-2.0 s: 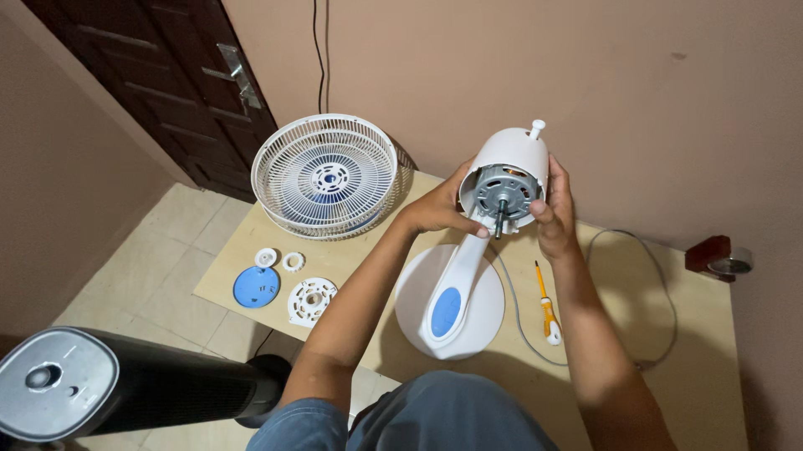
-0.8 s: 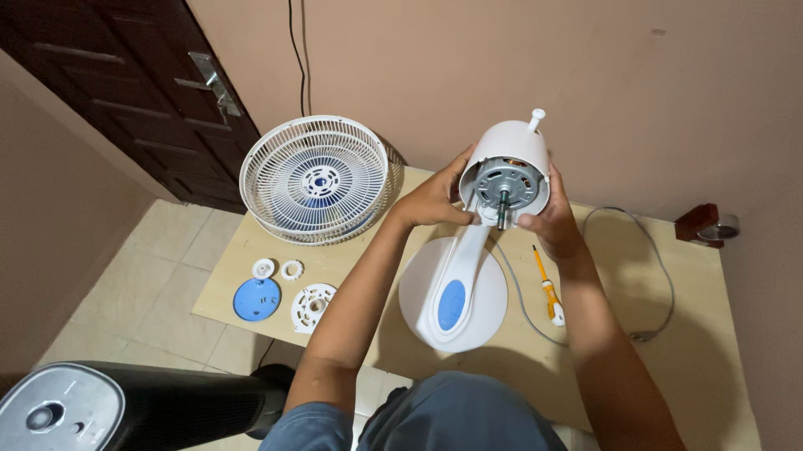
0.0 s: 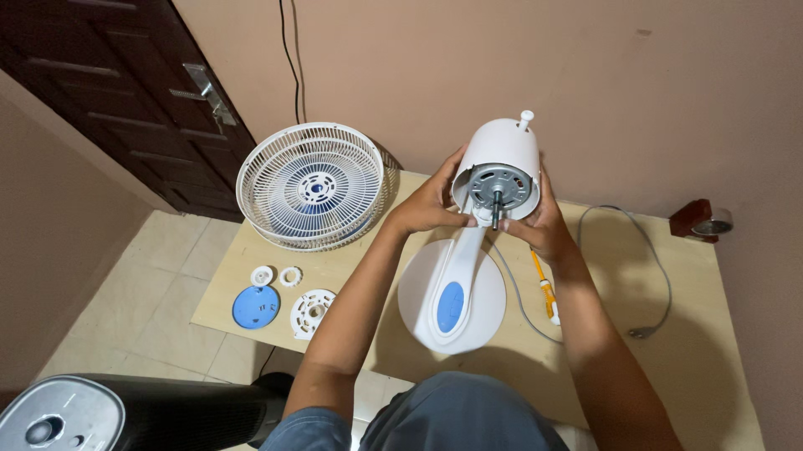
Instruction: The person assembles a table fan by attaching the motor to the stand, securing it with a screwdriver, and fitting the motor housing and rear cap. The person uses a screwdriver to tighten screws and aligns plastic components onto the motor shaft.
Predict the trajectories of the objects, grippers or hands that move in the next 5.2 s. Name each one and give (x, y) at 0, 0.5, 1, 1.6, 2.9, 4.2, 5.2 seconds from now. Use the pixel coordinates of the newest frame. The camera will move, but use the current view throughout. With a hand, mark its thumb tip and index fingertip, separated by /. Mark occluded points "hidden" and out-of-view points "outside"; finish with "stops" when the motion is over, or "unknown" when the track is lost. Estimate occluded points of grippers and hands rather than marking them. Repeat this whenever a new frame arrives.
white slotted round motor cover: (314, 313) (314, 313) (314, 313) (314, 313) (282, 302) (356, 262) (490, 257)
left hand: (472, 224)/(470, 143) (467, 220)/(457, 157) (457, 236)/(444, 194) (483, 341)/(478, 285) (292, 313)/(276, 297) (378, 282)/(361, 257) (486, 273)/(477, 250)
right hand: (499, 225)/(529, 153) (512, 231)/(529, 172) (506, 243)/(518, 206) (481, 273)/(450, 277) (368, 315)/(369, 301) (421, 288)/(425, 278) (507, 286)/(506, 271)

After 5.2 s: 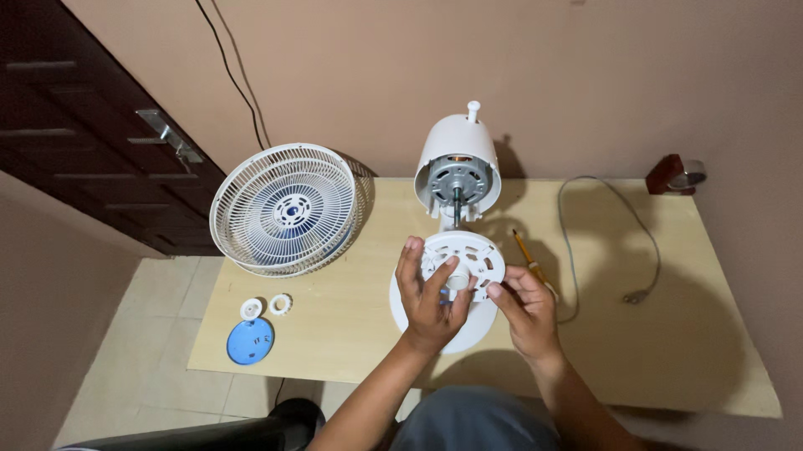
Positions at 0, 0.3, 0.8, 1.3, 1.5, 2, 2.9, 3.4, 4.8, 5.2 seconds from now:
white table fan motor head: (458, 164) (458, 164) (458, 164) (458, 164) (458, 164) (458, 164) (458, 164) (452, 141) stops
white slotted round motor cover: (462, 267) (460, 231) (465, 204) (465, 186) (464, 181) stops
left hand: (467, 279)/(452, 258) (463, 248)/(443, 226) (463, 220)/(440, 200) (463, 202)/(442, 181) (462, 197)/(442, 177) (463, 195)/(444, 174) (465, 194)/(439, 167) (463, 193)/(448, 163) stops
right hand: (493, 287)/(490, 271) (510, 283)/(505, 265) (518, 275)/(511, 259) (520, 264)/(514, 250) (519, 258)/(511, 245) (519, 251)/(512, 238) (505, 201)/(514, 159) (477, 181)/(480, 121) (484, 178)/(480, 113) (485, 174)/(479, 114)

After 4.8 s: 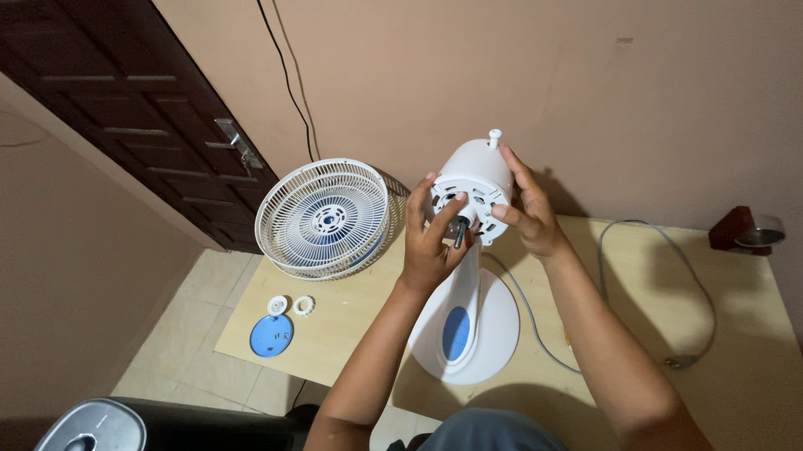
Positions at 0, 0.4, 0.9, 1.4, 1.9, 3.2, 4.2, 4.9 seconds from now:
left hand: (475, 226)/(463, 196) (474, 226)/(462, 195) (475, 228)/(464, 196) (476, 227)/(465, 196) (476, 226)/(467, 195) (476, 241)/(415, 174) (443, 211)/(459, 148) (442, 202)/(469, 145)
right hand: (497, 211)/(503, 147) (498, 207)/(501, 148) (499, 204)/(500, 150) (499, 204)/(499, 150) (512, 199)/(501, 148) (519, 192)/(499, 144) (495, 206)/(504, 154) (491, 202)/(509, 152)

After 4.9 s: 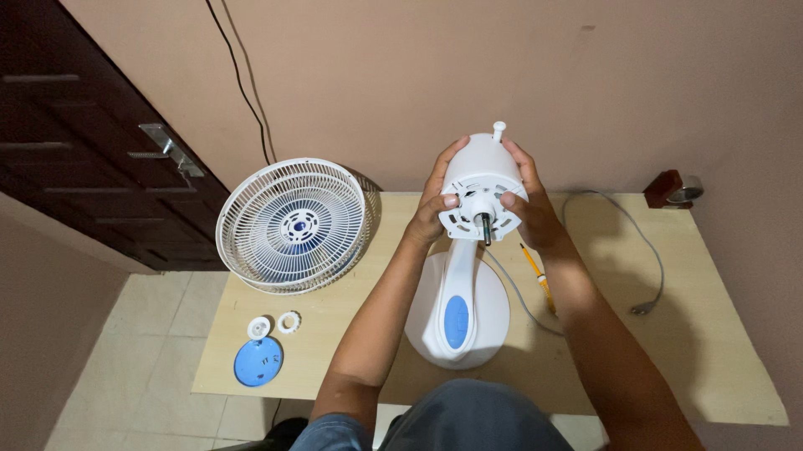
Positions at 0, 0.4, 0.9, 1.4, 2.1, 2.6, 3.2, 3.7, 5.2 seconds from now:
left hand: (454, 201)/(467, 139) (455, 199)/(469, 140) (452, 197)/(467, 141) (455, 198)/(465, 140) (454, 197)/(464, 143) (457, 224)/(450, 146) (460, 229)/(441, 173) (463, 241)/(458, 228) (466, 243)/(440, 199)
right hand: (505, 195)/(505, 144) (506, 196)/(505, 145) (505, 197)/(504, 145) (503, 195)/(504, 145) (500, 205)/(508, 147) (492, 230)/(517, 158) (488, 234)/(515, 171) (493, 225)/(520, 187) (497, 240)/(501, 232)

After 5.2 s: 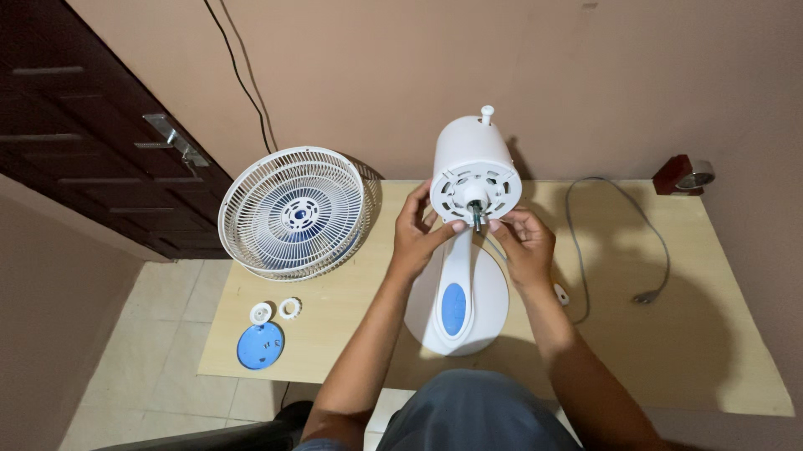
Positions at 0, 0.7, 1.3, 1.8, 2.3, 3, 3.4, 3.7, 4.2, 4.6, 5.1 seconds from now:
left hand: (461, 225)/(436, 180) (460, 221)/(456, 158) (460, 220)/(460, 170) (460, 220)/(461, 175) (466, 222)/(462, 176) (462, 216)/(456, 164) (462, 216)/(457, 164) (450, 223)/(443, 157) (455, 147)/(450, 120) (453, 163)/(449, 121) (464, 174)/(463, 114)
right hand: (493, 223)/(498, 214) (482, 223)/(481, 169) (483, 223)/(486, 163) (473, 227)/(482, 177) (477, 218)/(481, 184) (474, 216)/(478, 179) (473, 218)/(478, 180) (486, 221)/(491, 173) (520, 167)/(514, 138) (513, 170)/(515, 137) (505, 177)/(508, 125)

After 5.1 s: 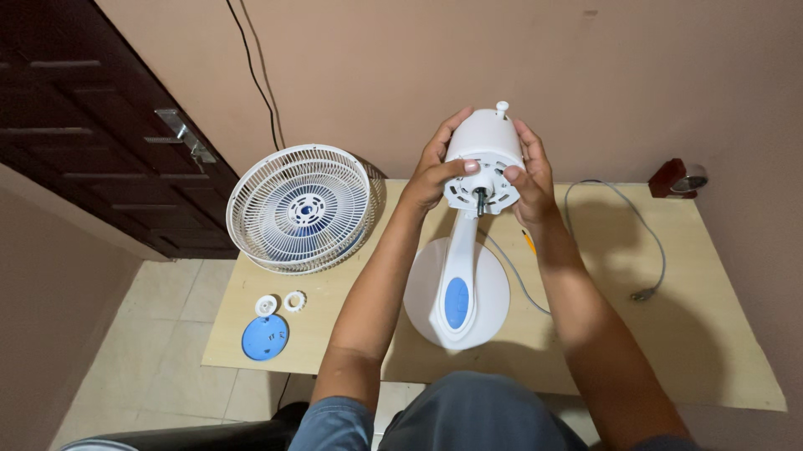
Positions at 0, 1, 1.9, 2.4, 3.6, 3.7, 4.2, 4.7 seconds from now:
yellow and white screwdriver: (529, 242) (529, 242) (529, 242) (560, 271) (559, 273) (561, 274) (542, 335) (475, 362)
left hand: (473, 165)/(471, 110) (471, 174)/(467, 117) (479, 234)/(465, 181) (485, 220)/(471, 189) (465, 443)/(431, 412) outside/(419, 422) (326, 424)/(282, 420) (265, 325)/(208, 312)
right hand: (511, 168)/(514, 121) (503, 183)/(519, 135) (505, 239)/(521, 216) (540, 308)/(552, 286) (552, 296)/(550, 278) (557, 299)/(552, 283) (543, 340)/(539, 333) (481, 381)/(475, 354)

